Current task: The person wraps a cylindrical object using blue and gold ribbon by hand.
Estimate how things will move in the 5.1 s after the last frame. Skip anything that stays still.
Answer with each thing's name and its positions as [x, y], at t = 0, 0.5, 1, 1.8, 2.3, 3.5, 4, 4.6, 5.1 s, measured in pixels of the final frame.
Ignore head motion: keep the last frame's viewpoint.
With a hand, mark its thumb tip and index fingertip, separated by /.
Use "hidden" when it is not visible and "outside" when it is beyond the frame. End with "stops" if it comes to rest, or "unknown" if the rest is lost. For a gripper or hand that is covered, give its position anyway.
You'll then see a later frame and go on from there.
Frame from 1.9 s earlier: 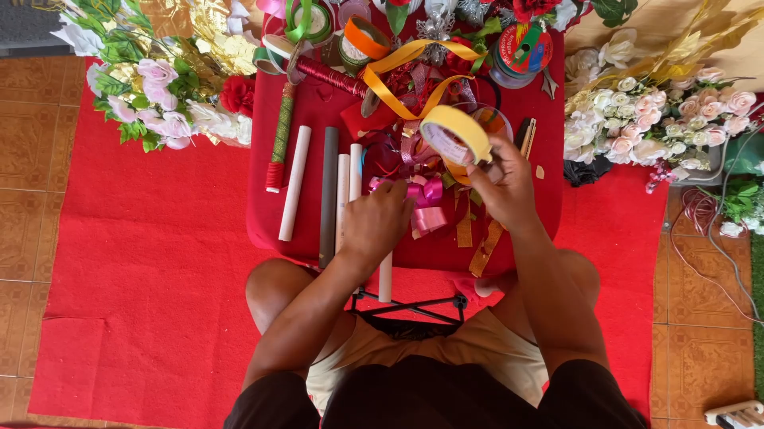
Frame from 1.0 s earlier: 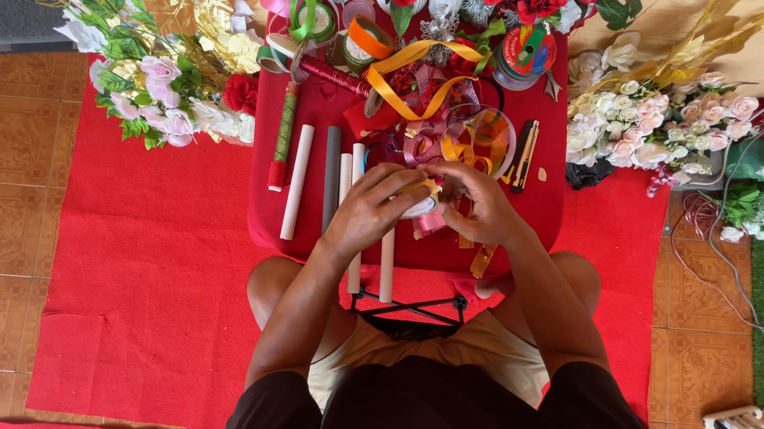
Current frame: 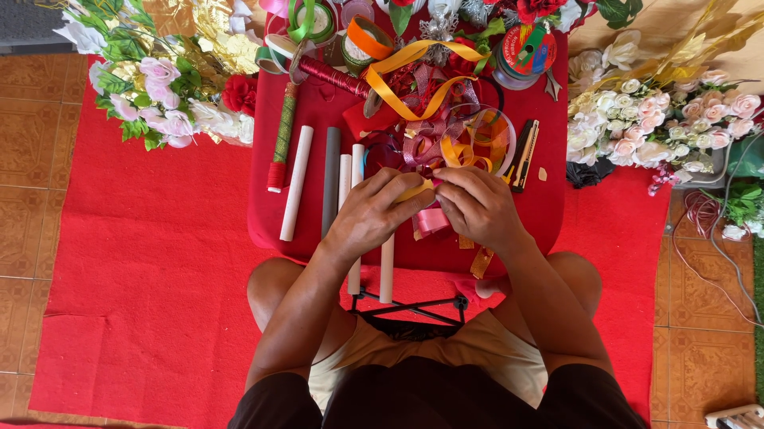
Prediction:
yellow masking tape roll: [412, 194] [415, 195] [415, 192] [340, 126] [337, 101] [330, 102] [314, 101] stops
pale blue satin ribbon: [512, 138] [512, 138] [512, 138] [512, 138] [512, 138] [512, 138] [512, 138] [521, 146] [522, 96]
small piece of masking tape: hidden hidden hidden [484, 149] [481, 150] [486, 148] [561, 125] hidden hidden
left hand: [412, 193]/[433, 193] [413, 200]/[435, 198] [416, 201]/[437, 196] [342, 122]/[334, 103] [327, 101]/[346, 89] [314, 104]/[333, 79] [403, 205]/[389, 196] [406, 222]/[389, 213] [402, 231]/[389, 213]
right hand: [438, 192]/[436, 191] [442, 192]/[436, 191] [442, 185]/[440, 187] [484, 154]/[484, 149] [483, 156]/[480, 154] [488, 150]/[486, 148] [564, 129]/[562, 126] [489, 143]/[506, 131] [528, 128]/[543, 102]

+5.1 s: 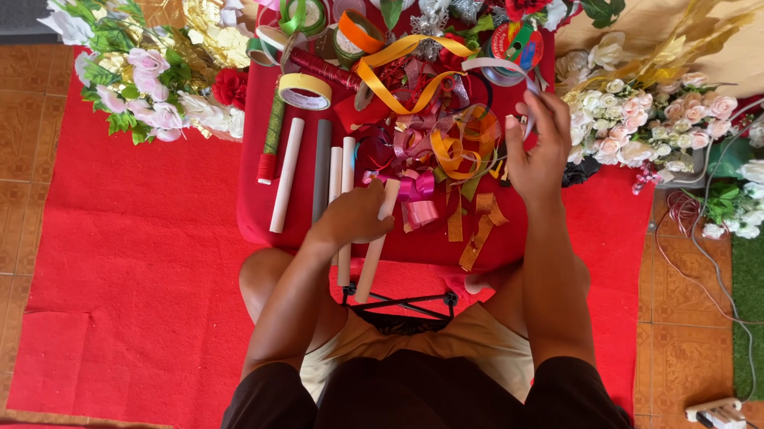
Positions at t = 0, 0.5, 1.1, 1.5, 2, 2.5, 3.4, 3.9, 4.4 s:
white tube: [377, 241] [379, 180] [374, 173] [394, 187] [395, 185] [393, 185] stops
pale blue satin ribbon: [501, 68] [405, 119] [416, 156] [448, 168] [446, 178] [443, 175] [442, 179] [440, 170] [443, 163]
left hand: [391, 222]/[378, 205] [391, 158]/[379, 130] [387, 155]/[392, 120] [412, 183]/[431, 152] [415, 185]/[447, 164] [413, 184]/[442, 178] [413, 180]/[439, 171] [422, 185]/[445, 180] [423, 189]/[438, 186]
right hand: [514, 119]/[529, 94] [436, 163]/[441, 130] [437, 186]/[438, 185] [475, 167]/[463, 155] [481, 169]/[457, 148] [497, 157]/[466, 146] [471, 176]/[444, 158] [466, 163]/[463, 152] [468, 162]/[470, 149]

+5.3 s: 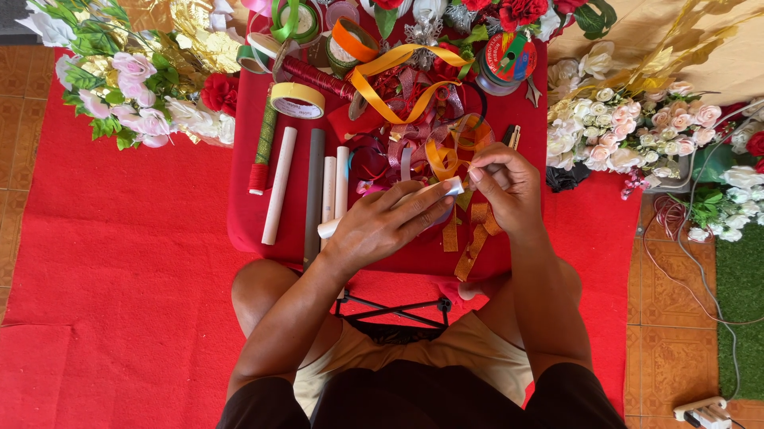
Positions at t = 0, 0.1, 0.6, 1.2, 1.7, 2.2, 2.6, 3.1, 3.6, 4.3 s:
white tube: [389, 207] [389, 207] [385, 207] [383, 207] [382, 206] [380, 206] [376, 204] [378, 202] [379, 203] [370, 199]
pale blue satin ribbon: [452, 191] [452, 192] [451, 190] [448, 185] [447, 185] [436, 200] [431, 207] [431, 209] [444, 182] [425, 196]
small piece of masking tape: [467, 178] [464, 177] [455, 174] [447, 174] hidden hidden hidden [443, 171] [438, 167] [431, 162]
left hand: [425, 209]/[447, 199] [424, 210]/[448, 199] [422, 208]/[445, 198] [418, 207]/[442, 195] [415, 204]/[441, 193] [413, 201]/[440, 191] [411, 200]/[435, 189] [414, 199]/[437, 189] [416, 200]/[438, 189] [402, 196]/[428, 184]
right hand: [474, 170]/[476, 162] [470, 173]/[470, 165] [459, 187]/[454, 166] [457, 184]/[447, 167] [458, 181]/[448, 172] [458, 183]/[444, 170] [457, 181]/[439, 165] [454, 186]/[440, 158] [456, 183]/[444, 165] [447, 194]/[446, 153]

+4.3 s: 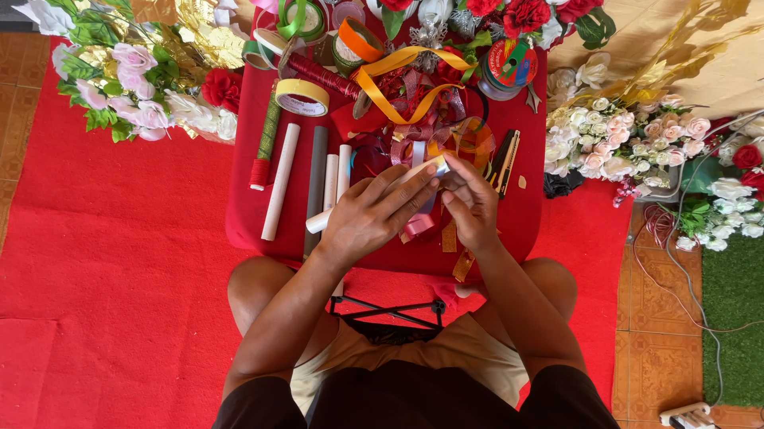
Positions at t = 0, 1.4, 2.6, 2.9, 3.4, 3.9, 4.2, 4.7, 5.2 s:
white tube: [376, 195] [375, 182] [377, 180] [383, 184] [386, 180] [391, 171] [396, 161] [404, 158] [415, 153]
pale blue satin ribbon: [430, 195] [419, 175] [408, 159] [410, 163] [409, 164] [407, 164] [408, 163] [409, 162] [414, 156]
small piece of masking tape: [438, 161] [414, 131] [395, 108] [400, 112] [403, 102] [410, 90] [414, 83] [430, 81] hidden
left hand: [408, 194]/[434, 182] [388, 174]/[413, 149] [381, 157]/[373, 131] [400, 174]/[390, 147] [403, 176]/[393, 154] [406, 179]/[400, 153] [393, 166]/[398, 155] [399, 168]/[403, 157] [404, 171]/[409, 161]
right hand: [450, 195]/[450, 154] [422, 195]/[422, 179] [430, 182]/[421, 181] [429, 183]/[420, 182] [428, 183]/[421, 181] [426, 183]/[420, 183] stops

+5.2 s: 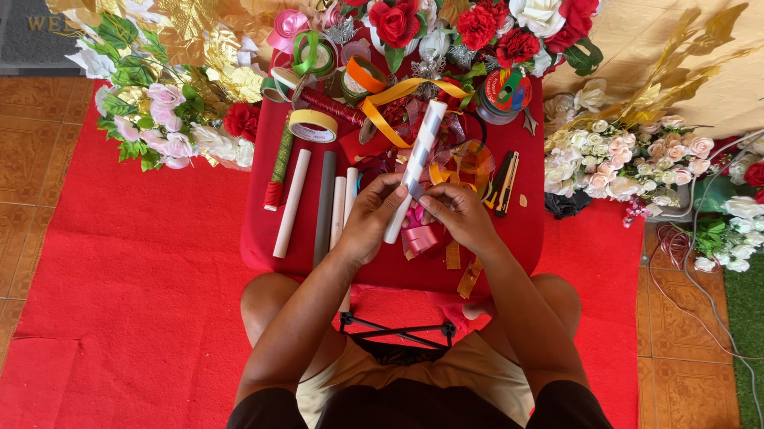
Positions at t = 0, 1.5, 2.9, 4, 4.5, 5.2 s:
white tube: [414, 172] [427, 160] [395, 283] [396, 277] [399, 271] [367, 263]
pale blue satin ribbon: [414, 174] [428, 157] [394, 281] [394, 276] [396, 271] [362, 262]
small piece of masking tape: hidden [447, 88] [360, 231] [354, 232] [353, 234] [310, 237]
left hand: [404, 187]/[409, 179] [419, 196]/[421, 183] [422, 339]/[422, 314] [427, 314]/[417, 283] [430, 302]/[421, 269] [405, 281]/[392, 254]
right hand: [422, 200]/[418, 201] [423, 201]/[425, 201] [418, 316]/[409, 299] [427, 299]/[417, 303] [431, 285]/[421, 282] [484, 230]/[491, 217]

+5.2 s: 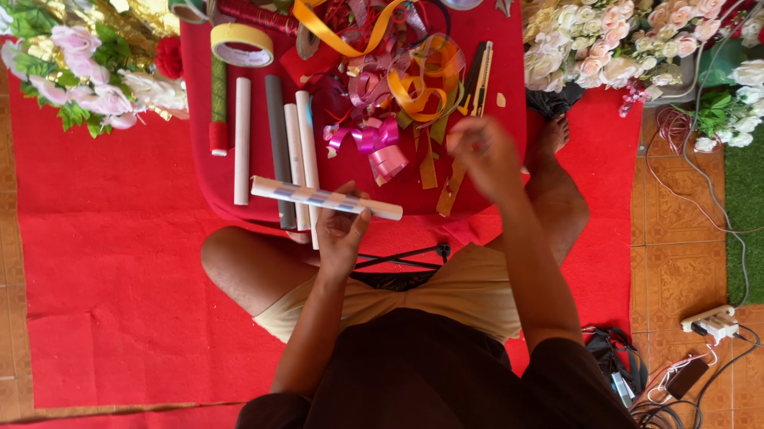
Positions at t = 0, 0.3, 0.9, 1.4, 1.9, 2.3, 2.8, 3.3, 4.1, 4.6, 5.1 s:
white tube: [326, 199] [322, 199] [329, 203] [336, 199] [333, 205] [332, 208] [334, 209] [339, 208] [347, 205] [348, 205] [349, 199]
pale blue satin ribbon: [320, 199] [312, 200] [322, 204] [328, 202] [324, 209] [324, 212] [326, 212] [332, 212] [340, 209] stops
small piece of masking tape: [255, 180] [245, 184] [251, 196] [254, 198] [250, 215] [250, 218] [251, 220] [257, 220] [266, 215] [265, 210] [268, 204]
small piece of masking tape: [500, 100] [489, 114] [462, 149] [431, 189] [399, 194] [390, 200] [391, 196] [394, 193] [401, 189] [401, 196] [403, 190]
left hand: [370, 212]/[353, 185] [365, 209]/[346, 183] [375, 210]/[357, 187] [382, 203]/[364, 182] [387, 202]/[364, 183] [387, 204]/[363, 186] [385, 206]/[362, 187] [390, 207]/[369, 188] [400, 207]/[376, 184] [399, 205]/[378, 184] [394, 202]/[375, 179]
right hand: [450, 142]/[458, 126] [499, 96]/[511, 81] [507, 92]/[506, 91] [435, 180]/[439, 177] [392, 200]/[396, 187] [390, 206]/[396, 200] [392, 202]/[396, 197] [393, 198]/[397, 193] [401, 193]/[404, 179] [398, 204]/[403, 188] [402, 194]/[408, 189]

